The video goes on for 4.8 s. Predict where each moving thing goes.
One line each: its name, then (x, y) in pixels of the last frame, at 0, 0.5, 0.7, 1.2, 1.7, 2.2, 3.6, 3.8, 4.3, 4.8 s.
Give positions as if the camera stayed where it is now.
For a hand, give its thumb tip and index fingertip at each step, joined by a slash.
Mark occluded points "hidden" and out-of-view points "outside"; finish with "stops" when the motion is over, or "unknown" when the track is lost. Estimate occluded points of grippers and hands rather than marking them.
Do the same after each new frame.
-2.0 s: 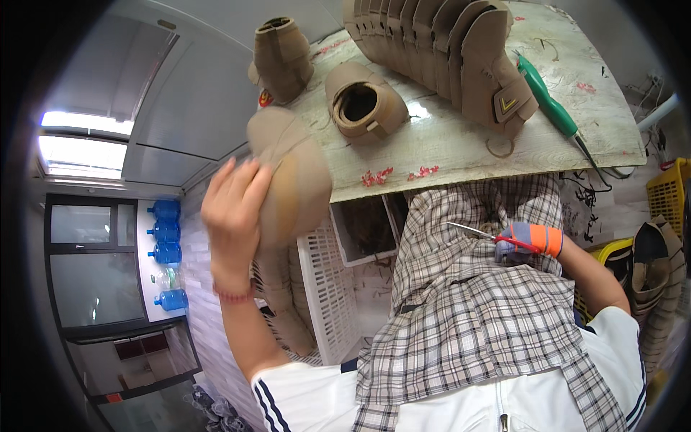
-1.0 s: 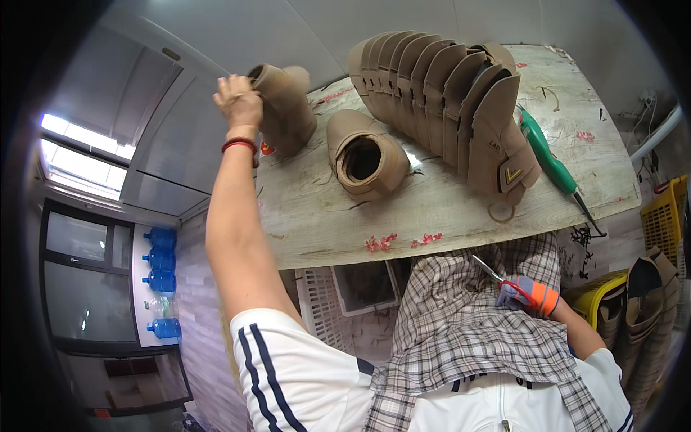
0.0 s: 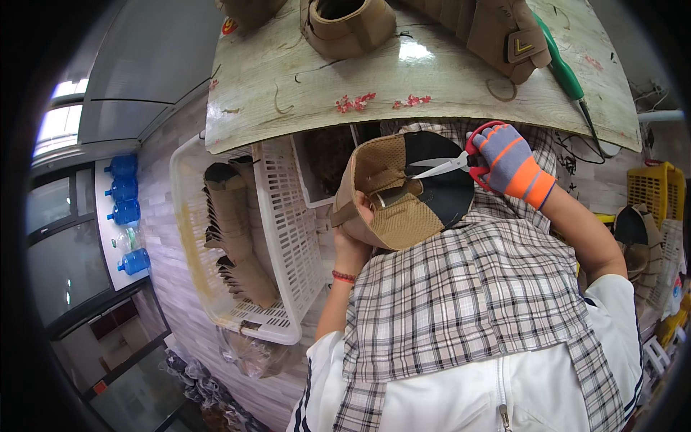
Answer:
red-handled scissors: (462, 162) (452, 157) (467, 154) (421, 157) (422, 158) (460, 189) (447, 200) (458, 185) (415, 196) (453, 184)
left hand: (339, 208)/(359, 188) (362, 203)/(369, 178) (381, 196)/(366, 172) (378, 187)/(368, 169) (368, 183)/(367, 164) (359, 206)/(364, 195) (370, 225)/(373, 213) (372, 225)/(375, 212) (371, 228)/(370, 215) (375, 230)/(375, 212)
right hand: (477, 170)/(475, 151) (468, 162)/(468, 144) (476, 160)/(478, 144) (437, 161)/(436, 143) (443, 159)/(439, 145) (472, 197)/(470, 178) (465, 204)/(462, 189) (468, 194)/(467, 179) (436, 193)/(429, 183) (465, 212)/(469, 171)

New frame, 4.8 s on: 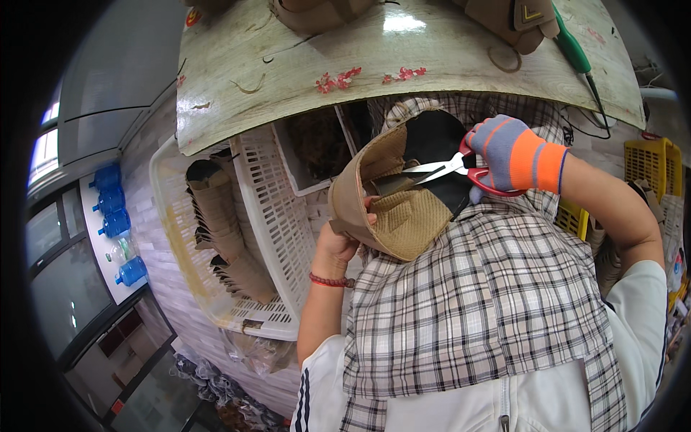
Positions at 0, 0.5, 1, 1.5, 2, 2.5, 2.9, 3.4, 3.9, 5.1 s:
red-handled scissors: (456, 164) (447, 173) (419, 182) (428, 175) (405, 162) (410, 172) (449, 163) (439, 150) (486, 159) (490, 145)
tan boot upper: (399, 185) (398, 186) (393, 186) (392, 183) (388, 182) (387, 180) (397, 173) (402, 175) (327, 204) outside
left hand: (372, 219)/(371, 198) (372, 219)/(373, 199) (369, 218)/(366, 202) (361, 206)/(362, 191) (333, 169)/(336, 152) (329, 166)/(340, 155) (359, 158)/(355, 136) (359, 156)/(360, 141) (291, 220)/(297, 189) outside
right hand: (471, 195)/(472, 150) (461, 206)/(472, 166) (435, 215)/(446, 175) (442, 204)/(467, 174) (407, 179)/(455, 182) (408, 193)/(455, 181) (457, 147)/(479, 195) (443, 141)/(475, 174) (492, 183)/(499, 180) (496, 161)/(486, 174)

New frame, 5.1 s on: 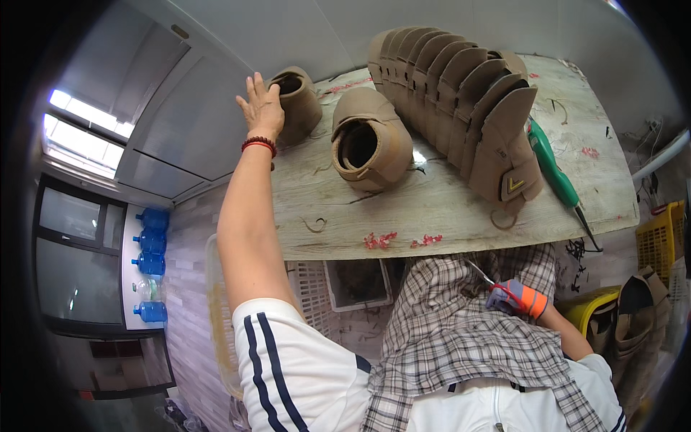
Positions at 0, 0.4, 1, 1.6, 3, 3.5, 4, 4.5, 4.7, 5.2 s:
red-handled scissors: (492, 284) (497, 291) (469, 287) (471, 282) (457, 308) (450, 322) (429, 320) (447, 307) (448, 311) (444, 316)
tan boot upper: (294, 105) (184, 137) (419, 302) (423, 304) (414, 305) (416, 315) (412, 314) (416, 314) stops
left hand: (272, 102)/(276, 84) (137, 171)/(143, 155) (353, 320)/(370, 314) (378, 313)/(385, 302) (378, 316)/(381, 306) (390, 338)/(386, 321) (389, 339)/(386, 328) stops
right hand: (495, 297)/(489, 307) (493, 305)/(495, 302) (483, 293)/(482, 280) (485, 290)/(486, 277) (466, 315)/(466, 298) (464, 323)/(461, 310) (446, 320)/(441, 309) (459, 313)/(457, 301) (461, 314)/(460, 297) (455, 336)/(465, 308)

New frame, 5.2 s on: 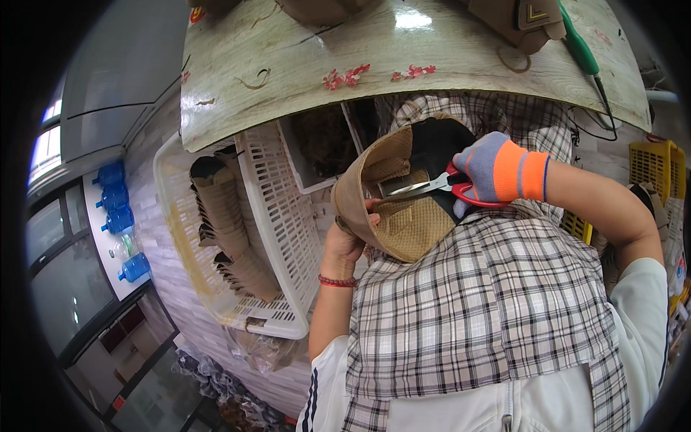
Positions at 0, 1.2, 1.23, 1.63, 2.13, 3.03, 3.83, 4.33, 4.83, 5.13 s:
red-handled scissors: (443, 181) (419, 190) (419, 189) (436, 189) (454, 165) (431, 156) (413, 161) (449, 156) (454, 138) (497, 130)
tan boot upper: (402, 189) (397, 187) (397, 187) (398, 185) (410, 168) (411, 172) (402, 178) (399, 175) (402, 162) (330, 198)
left hand: (375, 219)/(371, 201) (374, 218)/(368, 202) (374, 218)/(368, 202) (372, 215)/(368, 197) (355, 162)/(358, 145) (365, 171)/(364, 154) (354, 165)/(351, 150) (356, 164)/(350, 146) (363, 160)/(364, 144) (287, 227)/(276, 205)
right hand: (460, 208)/(468, 171) (430, 224)/(459, 184) (429, 224)/(458, 185) (449, 221)/(476, 191) (460, 148)/(488, 198) (437, 156)/(473, 176) (429, 173)/(456, 180) (461, 187)/(475, 156) (471, 142)/(474, 125) (507, 141)/(513, 129)

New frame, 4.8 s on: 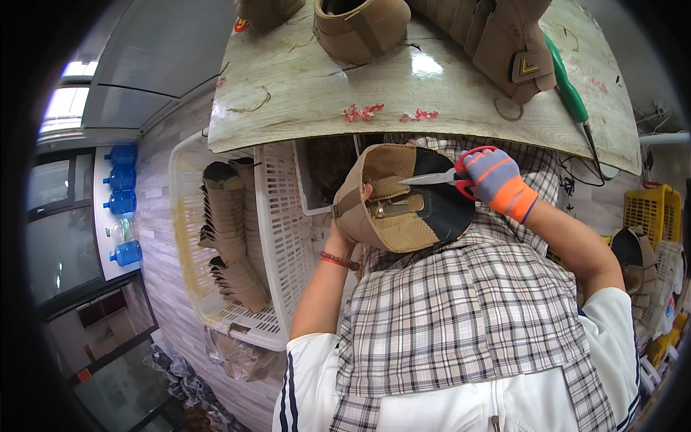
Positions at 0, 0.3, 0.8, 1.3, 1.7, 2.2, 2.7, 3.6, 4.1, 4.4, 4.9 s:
red-handled scissors: (449, 177) (489, 173) (482, 176) (483, 181) (486, 179) (509, 168) (462, 177) (419, 168) (420, 169) (446, 175) (426, 211)
tan boot upper: (403, 198) (332, 219) (277, 20) (355, 34) stops
tan boot upper: (267, 12) (267, 12) (267, 12) (267, 12) outside (259, 152) (401, 194) (404, 192) (404, 195) (401, 201) (396, 208)
left hand: (368, 187)/(371, 174) (296, 226)/(290, 207) outside outside (255, 2)/outside (174, 228)/(179, 183) (343, 204)/(352, 188) (378, 193)/(370, 175) (367, 193)/(366, 173) (349, 208)/(361, 201) (371, 238)/(367, 224)
right hand: (464, 183)/(468, 168) (497, 184)/(503, 173) (488, 189)/(494, 179) (489, 192)/(494, 181) (492, 190)/(497, 181) (506, 187)/(512, 171) (476, 187)/(476, 168) (437, 173)/(436, 153) (441, 174)/(437, 158) (458, 187)/(460, 171) (442, 218)/(441, 201)

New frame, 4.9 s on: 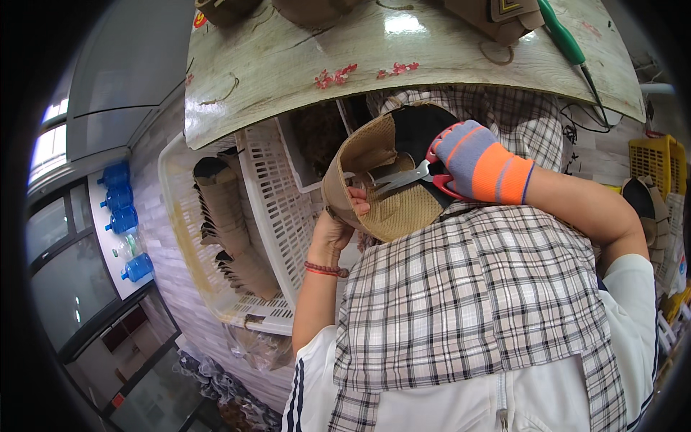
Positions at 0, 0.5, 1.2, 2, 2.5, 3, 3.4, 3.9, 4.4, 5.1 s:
red-handled scissors: (421, 172) (422, 164) (458, 163) (436, 166) (416, 174) (410, 179) (436, 161) (431, 144) (423, 149) (401, 150)
left hand: (367, 208)/(361, 194) (367, 207)/(366, 194) (362, 204)/(366, 190) (367, 209)/(366, 190) (369, 211)/(369, 192) (368, 209)/(367, 193) (347, 169)/(349, 152) (348, 151)/(350, 135) (346, 157)/(346, 141) (345, 156)/(344, 135)
right hand: (440, 177)/(436, 159) (439, 166)/(438, 151) (475, 172)/(473, 156) (452, 188)/(454, 154) (436, 212)/(446, 164) (423, 208)/(448, 173) (435, 162)/(478, 188) (435, 132)/(471, 170) (424, 154)/(461, 171) (394, 157)/(450, 174)

